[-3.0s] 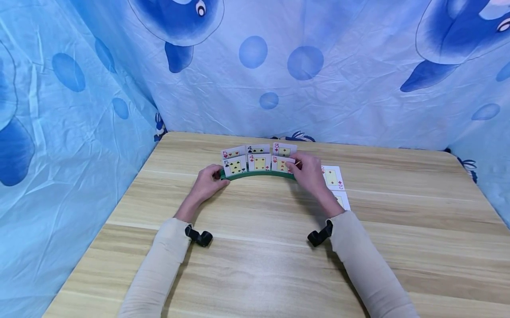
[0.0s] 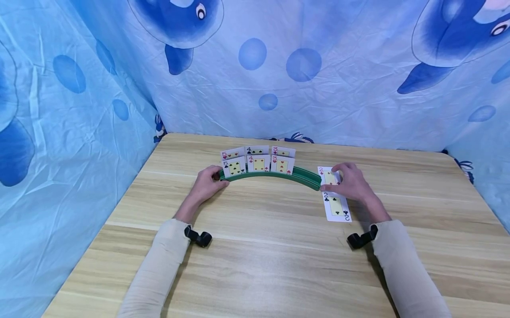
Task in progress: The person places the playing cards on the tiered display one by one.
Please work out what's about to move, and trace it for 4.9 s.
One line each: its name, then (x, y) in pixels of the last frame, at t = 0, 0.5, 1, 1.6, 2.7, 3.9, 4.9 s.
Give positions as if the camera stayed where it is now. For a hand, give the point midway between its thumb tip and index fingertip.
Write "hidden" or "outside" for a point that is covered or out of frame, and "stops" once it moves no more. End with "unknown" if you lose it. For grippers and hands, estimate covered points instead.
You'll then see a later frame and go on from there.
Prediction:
red two of diamonds playing card: (331, 178) (330, 178) (330, 178) (332, 176) (341, 171) (316, 160) (311, 162)
right hand: (325, 180) (324, 182) (324, 181) (328, 174) (342, 165) (318, 154) (311, 158)

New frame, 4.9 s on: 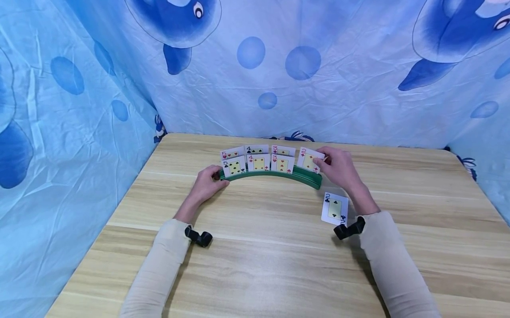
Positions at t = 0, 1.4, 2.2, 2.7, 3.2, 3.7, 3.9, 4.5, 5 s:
right hand: (311, 157) (327, 179) (328, 199) (332, 205) (331, 209) (329, 211) (329, 211) (330, 209) (332, 204)

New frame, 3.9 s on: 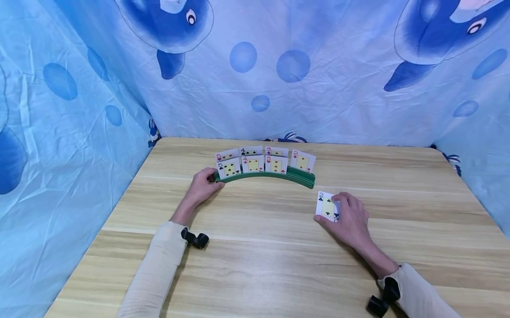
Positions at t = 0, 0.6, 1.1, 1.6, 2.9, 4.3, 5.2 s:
black two playing card: (328, 207) (328, 207) (329, 210) (329, 211) (336, 200) (306, 169) (302, 172)
right hand: (322, 209) (323, 207) (325, 202) (324, 206) (340, 192) (312, 166) (306, 167)

